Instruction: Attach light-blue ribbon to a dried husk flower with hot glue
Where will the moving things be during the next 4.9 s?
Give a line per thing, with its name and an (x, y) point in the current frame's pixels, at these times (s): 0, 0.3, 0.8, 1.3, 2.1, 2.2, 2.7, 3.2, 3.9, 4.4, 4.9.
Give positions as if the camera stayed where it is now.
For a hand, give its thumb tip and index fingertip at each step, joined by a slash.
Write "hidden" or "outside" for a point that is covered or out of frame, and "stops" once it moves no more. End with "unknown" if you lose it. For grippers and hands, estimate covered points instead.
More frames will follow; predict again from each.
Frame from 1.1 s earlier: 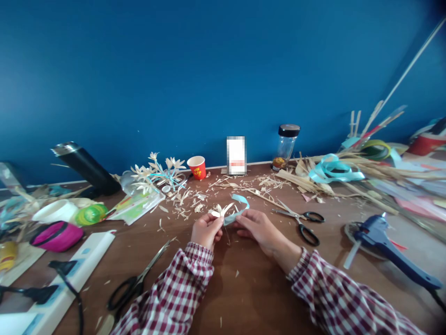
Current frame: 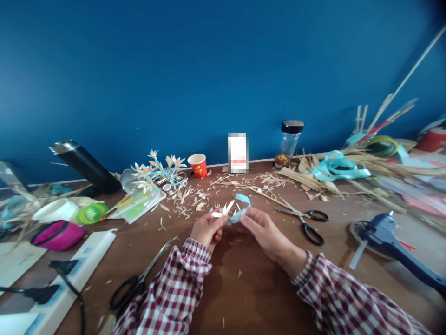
left hand: (228, 216)/(223, 210) (229, 215)/(221, 209) (228, 216)/(216, 206) (230, 216)/(220, 216) (231, 219)/(224, 224) (232, 219)/(224, 227) (230, 220)/(225, 223) (232, 220)/(226, 227) (232, 222)/(223, 225) (232, 218)/(220, 226) (231, 220)/(228, 222)

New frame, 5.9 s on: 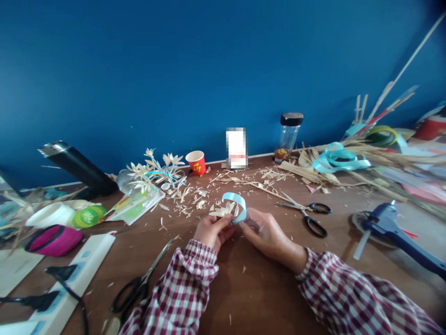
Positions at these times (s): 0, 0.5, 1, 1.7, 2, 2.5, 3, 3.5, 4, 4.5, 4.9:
right hand: (241, 224)/(240, 227) (243, 222)/(241, 225) (244, 221)/(239, 221) (241, 224)/(241, 225) (241, 222)/(242, 222) (237, 222)/(242, 219) (237, 223)/(243, 219) (240, 218)/(250, 216) (242, 211)/(240, 214) (240, 213)/(237, 217) (239, 215)/(234, 218)

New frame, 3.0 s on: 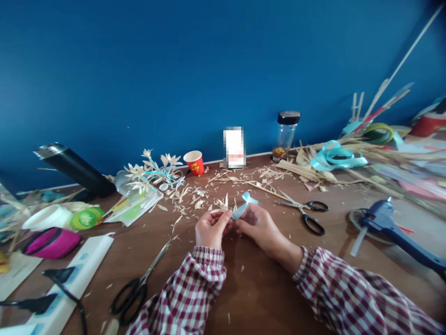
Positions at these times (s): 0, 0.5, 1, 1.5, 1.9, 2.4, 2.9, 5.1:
left hand: (232, 209)/(225, 214) (236, 213)/(233, 213) stops
right hand: (235, 222)/(241, 218) (238, 217)/(248, 215) (240, 211)/(239, 213) (238, 212)/(235, 216) (237, 214)/(233, 217) (237, 219)/(239, 216) stops

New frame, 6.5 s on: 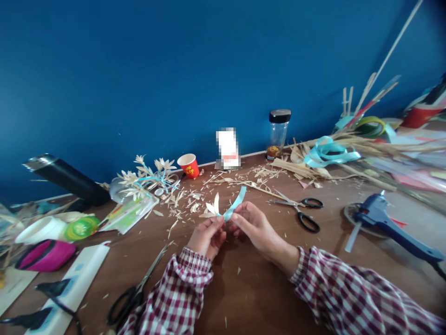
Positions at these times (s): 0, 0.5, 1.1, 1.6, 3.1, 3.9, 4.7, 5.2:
dried husk flower with light-blue ribbon: (222, 210) (224, 211) (224, 210) (224, 210) (226, 209) (226, 211) (228, 212) (226, 224)
left hand: (223, 218)/(221, 220) (226, 219)/(224, 224) (226, 217)/(223, 220) (226, 216)/(224, 217) (229, 216)/(228, 221) (226, 215)/(226, 219) (231, 221)/(225, 221) (225, 227)/(223, 230)
right hand: (232, 217)/(238, 214) (229, 222)/(238, 217) (231, 220)/(239, 216) (234, 217)/(236, 214) (233, 216)/(239, 211) (233, 217)/(241, 213) (235, 216)/(236, 213) (260, 202)/(260, 196)

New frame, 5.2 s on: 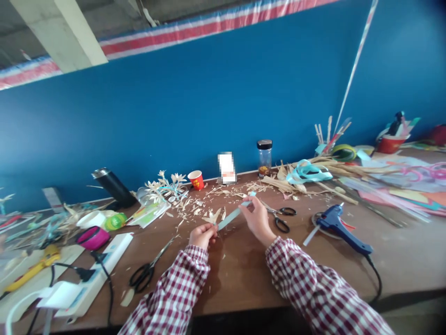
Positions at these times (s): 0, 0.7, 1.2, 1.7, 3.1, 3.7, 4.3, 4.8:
blue hot glue gun: (335, 223) (335, 223) (335, 223) (335, 223) (335, 223) (334, 221) (338, 209) (362, 194)
left hand: (217, 224)/(216, 226) (219, 227)/(218, 228) (218, 228)/(215, 223) (218, 230)/(205, 214) (217, 242)/(223, 239) (222, 248)/(224, 245) (222, 254)/(225, 247) (222, 253)/(226, 246)
right hand: (242, 205)/(244, 202) (229, 227)/(224, 227) (230, 232)/(230, 234) (231, 232)/(229, 231) (256, 247)/(247, 235) (340, 230)/(345, 225) (337, 220)/(342, 213) (363, 197)/(363, 206)

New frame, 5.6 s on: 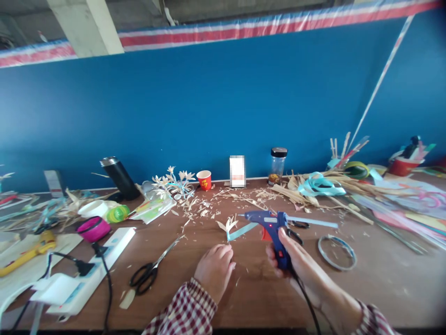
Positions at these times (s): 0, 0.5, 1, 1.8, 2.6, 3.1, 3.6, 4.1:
blue hot glue gun: (272, 226) (231, 225) (247, 207) (272, 182) (218, 217) (239, 225) (258, 233) (249, 218)
right hand: (277, 229)/(271, 247) (242, 223)/(244, 254) unknown

